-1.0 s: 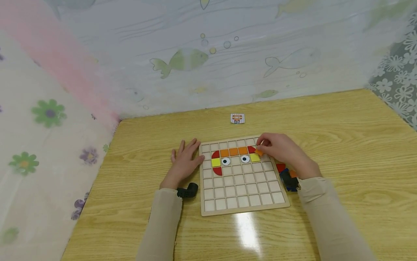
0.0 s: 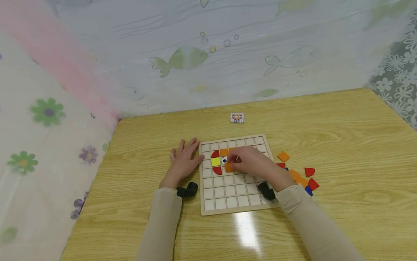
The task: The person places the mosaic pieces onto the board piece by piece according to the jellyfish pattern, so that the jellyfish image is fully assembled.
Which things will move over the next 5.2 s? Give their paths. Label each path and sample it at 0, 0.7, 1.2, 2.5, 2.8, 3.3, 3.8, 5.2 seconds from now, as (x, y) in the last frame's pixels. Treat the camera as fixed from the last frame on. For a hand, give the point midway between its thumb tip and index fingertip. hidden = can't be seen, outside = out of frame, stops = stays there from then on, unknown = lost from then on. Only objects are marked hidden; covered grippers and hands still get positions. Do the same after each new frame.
orange square tile: (283, 156) (283, 156) (283, 156) (283, 155) (284, 156) (281, 156) (280, 153) (243, 164)
right hand: (227, 165) (224, 168) (230, 164) (279, 153) (282, 155) (280, 156) (278, 153) (239, 162)

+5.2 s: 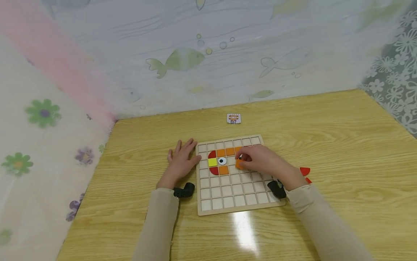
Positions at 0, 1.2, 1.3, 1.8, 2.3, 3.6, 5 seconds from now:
orange square tile: hidden hidden hidden hidden hidden (289, 173) (278, 160)
right hand: (236, 162) (232, 169) (232, 169) (235, 165) (249, 155) (284, 171) (274, 157)

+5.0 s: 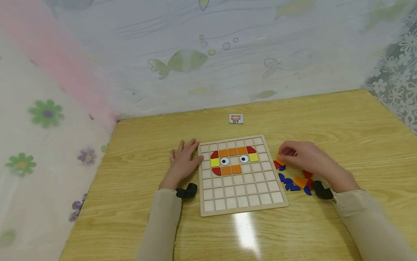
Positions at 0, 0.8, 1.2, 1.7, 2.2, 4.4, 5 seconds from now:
orange square tile: (281, 160) (254, 158) (247, 167) stops
right hand: (277, 157) (251, 158) (244, 165) (244, 167) (244, 165) (273, 162) (274, 163)

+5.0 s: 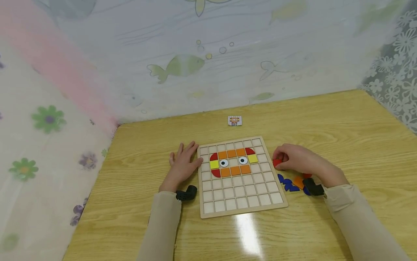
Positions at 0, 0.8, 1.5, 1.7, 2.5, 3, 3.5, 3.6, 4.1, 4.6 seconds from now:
red quarter-circle tile: (277, 162) (271, 157) (261, 164) (258, 165) (253, 167) stops
right hand: (273, 163) (268, 157) (257, 161) (255, 162) (251, 165) (250, 163) (256, 156) (260, 154) (278, 165) (291, 181)

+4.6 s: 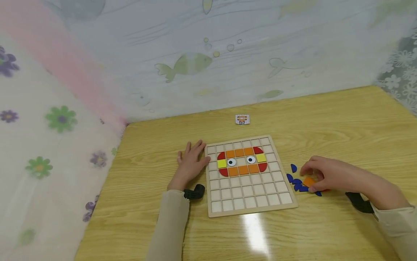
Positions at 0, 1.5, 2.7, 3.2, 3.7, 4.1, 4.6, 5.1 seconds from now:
orange square tile: (309, 182) (282, 170) (246, 177) stops
right hand: (301, 182) (277, 169) (241, 175) (241, 179) (242, 175) (262, 164) (289, 165) (314, 180)

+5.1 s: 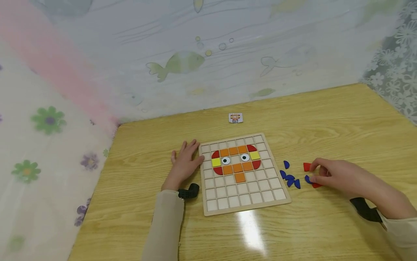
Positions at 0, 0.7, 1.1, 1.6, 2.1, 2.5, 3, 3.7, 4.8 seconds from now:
red quarter-circle tile: (316, 183) (303, 179) (302, 180) (295, 172) (269, 163) (255, 165) (249, 173) (249, 175) (250, 177)
right hand: (306, 176) (298, 180) (300, 182) (287, 175) (262, 167) (248, 167) (244, 174) (243, 174) (248, 171)

